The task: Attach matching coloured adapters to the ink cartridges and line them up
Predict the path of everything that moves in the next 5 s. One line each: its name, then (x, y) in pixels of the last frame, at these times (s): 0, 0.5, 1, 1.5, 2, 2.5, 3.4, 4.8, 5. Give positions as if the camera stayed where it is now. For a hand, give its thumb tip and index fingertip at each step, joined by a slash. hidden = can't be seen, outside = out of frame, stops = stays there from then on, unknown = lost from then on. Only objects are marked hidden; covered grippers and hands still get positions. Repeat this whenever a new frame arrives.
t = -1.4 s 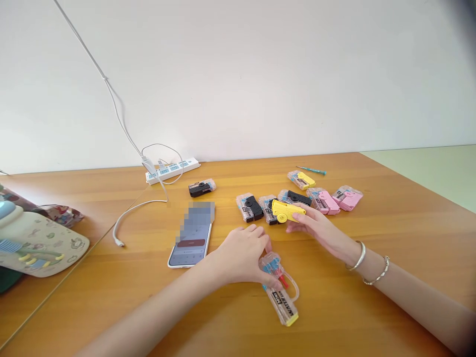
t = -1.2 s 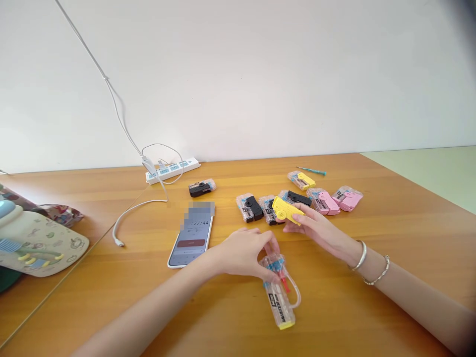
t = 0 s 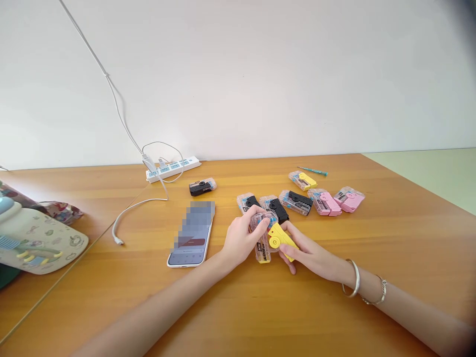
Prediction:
yellow plastic adapter: (282, 240) (284, 241) (283, 242) (284, 243) (287, 236) (296, 233) (294, 231) (285, 228) (287, 226)
clear cartridge with yellow cap: (263, 238) (260, 242) (260, 246) (260, 247) (267, 243) (275, 234) (276, 237) (277, 235) (279, 235)
left hand: (267, 218)/(267, 221) (268, 222)/(268, 225) (268, 224)/(268, 228) (268, 222)/(268, 229) (265, 220)/(267, 222) (277, 233)/(277, 221) (277, 236)/(278, 231) (275, 224)/(274, 222) (275, 225)/(277, 226)
right hand: (280, 242)/(279, 242) (281, 243)/(281, 242) (280, 245)/(280, 243) (279, 246)/(279, 243) (282, 235)/(283, 237) (291, 233)/(290, 228) (300, 234)/(291, 223) (282, 246)/(276, 217) (286, 242)/(278, 216)

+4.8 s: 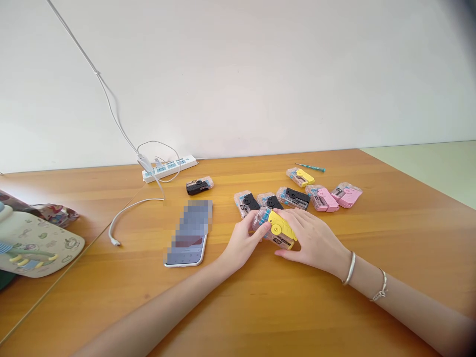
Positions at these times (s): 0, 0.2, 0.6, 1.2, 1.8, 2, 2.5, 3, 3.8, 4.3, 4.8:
yellow plastic adapter: (282, 225) (283, 223) (302, 195) (279, 172) (281, 175) (281, 175) (281, 175) (281, 175) (281, 175) (270, 177) (271, 178)
clear cartridge with yellow cap: (274, 232) (276, 232) (292, 197) (273, 176) (272, 178) (272, 178) (272, 178) (272, 178) (272, 178) (264, 179) (264, 180)
pink plastic adapter: (350, 196) (350, 196) (350, 196) (350, 196) (350, 196) (350, 196) (345, 201) (339, 207) stops
clear cartridge with pink cap: (341, 191) (341, 191) (341, 191) (341, 191) (338, 195) (336, 196) (333, 199) (327, 203) stops
clear and yellow cartridge: (300, 177) (300, 177) (300, 177) (300, 177) (300, 177) (300, 177) (300, 177) (300, 177) (298, 176) (288, 178) (288, 179)
clear and pink cartridge: (322, 198) (322, 198) (322, 198) (322, 198) (322, 198) (322, 198) (320, 200) (312, 204) (306, 209) stops
clear and black cartridge: (294, 198) (294, 198) (294, 198) (294, 198) (294, 198) (294, 198) (294, 198) (288, 198) (282, 202) stops
left hand: (272, 222)/(270, 220) (272, 222)/(274, 223) (271, 235)/(283, 239) (276, 250)/(288, 256) (275, 251)/(287, 259) (276, 252)/(287, 260) (273, 250)/(284, 258) (265, 236)/(273, 218) stops
right hand: (279, 243)/(273, 214) (283, 239)/(275, 213) (288, 209)/(296, 186) (275, 181)/(279, 172) (303, 176)/(303, 168) (330, 184)/(328, 181) (332, 191)/(329, 194) (327, 195)/(322, 190) (296, 180)/(291, 171) (285, 195)/(283, 190) unknown

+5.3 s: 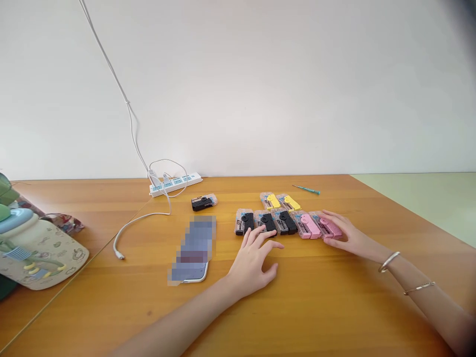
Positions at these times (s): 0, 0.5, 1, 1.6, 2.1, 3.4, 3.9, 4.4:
pink plastic adapter: (331, 227) (323, 224) (326, 223) (326, 223) (324, 223) (289, 262) (300, 266) (299, 263)
clear cartridge with pink cap: (322, 225) (314, 221) (317, 222) (317, 222) (317, 222) (275, 257) (274, 279) (281, 283)
left hand: (272, 264)/(282, 250) (269, 260)/(282, 249) (272, 263)/(283, 250) (279, 271)/(292, 273) (279, 271)/(291, 272) (276, 248)/(276, 240) (280, 261)/(282, 248) (282, 262)/(287, 252)
right hand: (322, 235)/(316, 215) (314, 231)/(309, 214) (327, 236)/(325, 213) (332, 239)/(329, 223) (323, 240)/(317, 218) (291, 275)/(279, 261) (299, 267)/(290, 251) (302, 262)/(296, 251)

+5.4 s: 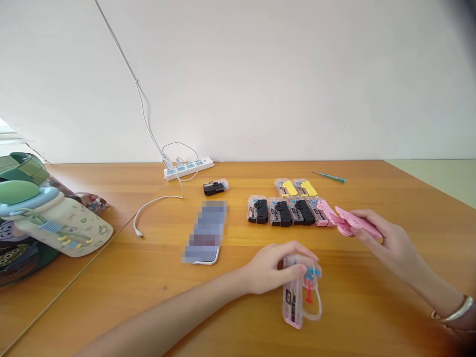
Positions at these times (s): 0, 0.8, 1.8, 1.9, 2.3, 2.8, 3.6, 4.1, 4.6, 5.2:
pink plastic adapter: (357, 223) (313, 259) (287, 227) (288, 228) (285, 230) (286, 223) (293, 249) (289, 249) (283, 248) (285, 242)
clear cartridge with pink cap: (299, 291) (292, 300) stops
left hand: (309, 268)/(316, 263) (304, 260)/(301, 257) (291, 235)/(292, 249) (291, 236)/(291, 251) (287, 236)/(278, 253) (285, 233)/(291, 241) (287, 243)/(299, 248) (295, 242)/(299, 253) (289, 233)/(284, 253) (288, 232)/(290, 249)
right hand: (352, 226)/(344, 221) (313, 261)/(316, 255) (293, 238)/(303, 244) (294, 236)/(304, 245) (297, 238)/(299, 245) (306, 230)/(301, 236) (305, 243)/(299, 236) (301, 247)/(299, 245) (295, 240)/(297, 249) (303, 230)/(295, 231)

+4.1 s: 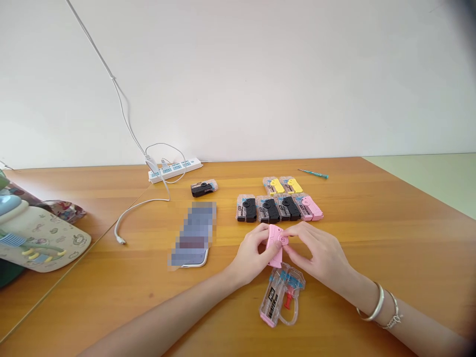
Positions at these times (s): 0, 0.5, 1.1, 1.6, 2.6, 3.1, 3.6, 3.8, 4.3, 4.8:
pink plastic adapter: (277, 245) (271, 245) (272, 239) (271, 239) (272, 235) (279, 237) (278, 234) (278, 234) (281, 238) (279, 240)
left hand: (281, 238)/(286, 249) (275, 230)/(271, 249) (275, 229)/(278, 245) (275, 227)/(278, 241) (275, 233)/(280, 234) (284, 246)/(289, 244) (282, 242)/(287, 242) (282, 242)/(286, 241) (286, 247)/(291, 245) (285, 245)/(288, 245)
right hand: (288, 243)/(286, 241) (282, 237)/(284, 245) (289, 226)/(281, 228) (281, 235)/(279, 236) (281, 234)/(280, 233) (285, 223)/(283, 231) (282, 229)/(276, 229) (282, 228)/(277, 229) (284, 224)/(285, 233) (283, 231)/(287, 232)

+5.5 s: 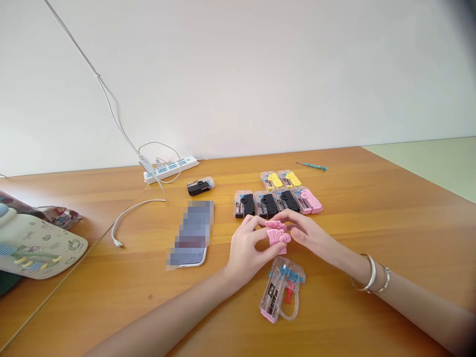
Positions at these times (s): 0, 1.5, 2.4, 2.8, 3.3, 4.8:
pink plastic adapter: (277, 236) (291, 213) (281, 237) (284, 233) (282, 235) (280, 238)
clear cartridge with pink cap: (280, 290) (260, 238) (259, 233) (260, 239) stops
left hand: (284, 240)/(285, 235) (272, 225)/(270, 214) (263, 216)/(263, 222) (268, 222)/(265, 226) (264, 220)/(262, 224) (264, 222)/(263, 225)
right hand: (281, 231)/(271, 227) (287, 217)/(279, 200) (271, 244)/(268, 230) (274, 237)/(271, 227) (273, 238)/(269, 228) (271, 243)/(265, 235)

